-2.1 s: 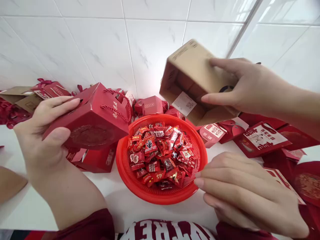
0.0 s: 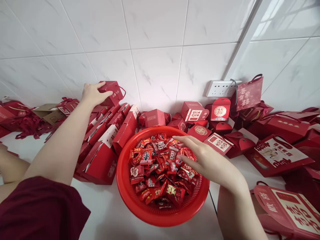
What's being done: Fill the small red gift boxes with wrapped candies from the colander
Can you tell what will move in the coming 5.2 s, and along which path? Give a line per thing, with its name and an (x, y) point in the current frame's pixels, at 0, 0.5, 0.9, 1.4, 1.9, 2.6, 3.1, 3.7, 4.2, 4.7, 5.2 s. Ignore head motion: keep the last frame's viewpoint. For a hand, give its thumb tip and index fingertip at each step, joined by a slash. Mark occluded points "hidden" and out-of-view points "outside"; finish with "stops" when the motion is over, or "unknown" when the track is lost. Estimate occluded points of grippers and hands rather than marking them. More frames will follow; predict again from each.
dark red gift box with round gold emblem: (131, 115) (120, 100) (119, 99) (116, 99) stops
light red gift box with double-happiness label and white interior: (154, 119) (154, 119) (154, 119) (154, 119) (154, 119) (154, 119) (155, 125) (155, 137) (160, 153) (161, 148) (162, 149)
right hand: (182, 155)/(173, 139) (184, 149)/(177, 137) (183, 150)/(176, 140) (200, 146)/(194, 136) (220, 142)/(220, 139) (159, 123)/(164, 115) unknown

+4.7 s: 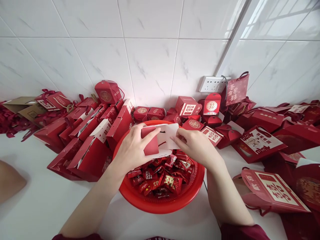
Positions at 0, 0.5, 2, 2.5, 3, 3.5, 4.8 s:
light red gift box with double-happiness label and white interior: (158, 140) (159, 140) (157, 137) (159, 144) (160, 151) (153, 146) (155, 144)
left hand: (162, 153)/(159, 129) (157, 149)/(152, 128) (143, 134)/(134, 148) (145, 141)/(140, 153) (149, 145)/(146, 154) (135, 133)/(138, 128) (153, 147)/(149, 122)
right hand: (172, 138)/(181, 144) (169, 141)/(175, 145) (170, 138)/(180, 147) (171, 137)/(162, 124) (168, 142)/(158, 136) (161, 153)/(154, 150) (166, 146)/(160, 141)

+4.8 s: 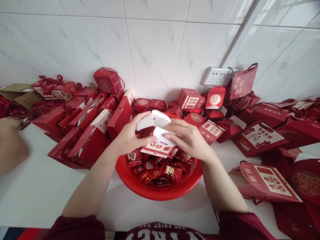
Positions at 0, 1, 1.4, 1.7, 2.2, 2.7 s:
light red gift box with double-happiness label and white interior: (157, 135) (142, 111) (142, 110) (141, 110) (148, 117) (146, 114)
left hand: (155, 137)/(150, 112) (126, 105)/(137, 101) (124, 105)/(137, 102) (126, 106)/(138, 104) (143, 120)/(135, 104) (141, 118)/(130, 101)
right hand: (168, 136)/(162, 132) (191, 143)/(176, 140) (189, 140)/(176, 139) (186, 132)/(176, 134) (176, 141)/(173, 144) (169, 133)/(173, 133)

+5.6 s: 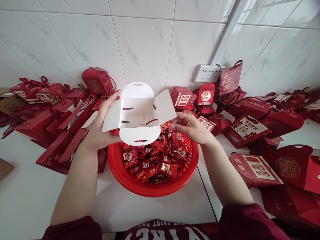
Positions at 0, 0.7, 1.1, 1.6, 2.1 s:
light red gift box with double-happiness label and white interior: (138, 113) (132, 112) (129, 112) (132, 114) (140, 124)
right hand: (171, 126)/(169, 122) (183, 151)/(187, 158) (180, 142)/(175, 142) (180, 156)/(174, 151) (176, 151)/(171, 147)

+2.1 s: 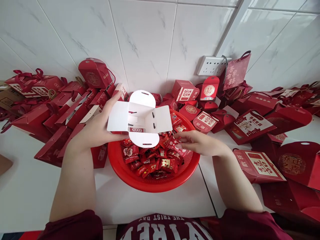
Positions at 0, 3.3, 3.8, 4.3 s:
light red gift box with double-happiness label and white interior: (140, 119) (126, 106) (128, 108) (130, 108)
left hand: (132, 137)/(120, 92) (120, 121)/(100, 89) (123, 121)/(104, 90) (125, 120)/(107, 90)
right hand: (178, 146)/(172, 143) (176, 125)/(166, 119) (171, 134)/(166, 136) (170, 143)/(164, 141)

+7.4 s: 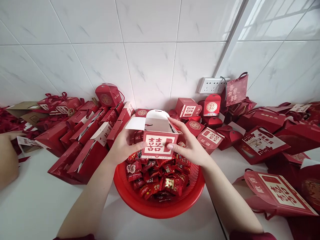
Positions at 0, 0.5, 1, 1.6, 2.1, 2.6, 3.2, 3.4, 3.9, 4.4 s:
light red gift box with double-happiness label and white interior: (159, 137) (161, 138) (160, 141) (164, 141) (163, 146) (161, 145) (158, 144) (157, 143) (158, 139) (105, 97)
left hand: (147, 143)/(145, 126) (153, 150)/(152, 126) (154, 158)/(154, 141) (156, 159)/(147, 119) (158, 158)/(160, 132) (159, 158)/(159, 132) (149, 153)/(156, 139) (160, 165)/(156, 138) (164, 151)/(158, 127) (115, 98)/(105, 85)
right hand: (168, 146)/(168, 120) (169, 147)/(166, 132) (166, 153)/(164, 145) (170, 145)/(175, 115) (168, 144)/(159, 138) (166, 164)/(157, 137) (168, 158)/(159, 137) (166, 158)/(159, 137) (164, 155)/(164, 129) (201, 128)/(207, 107)

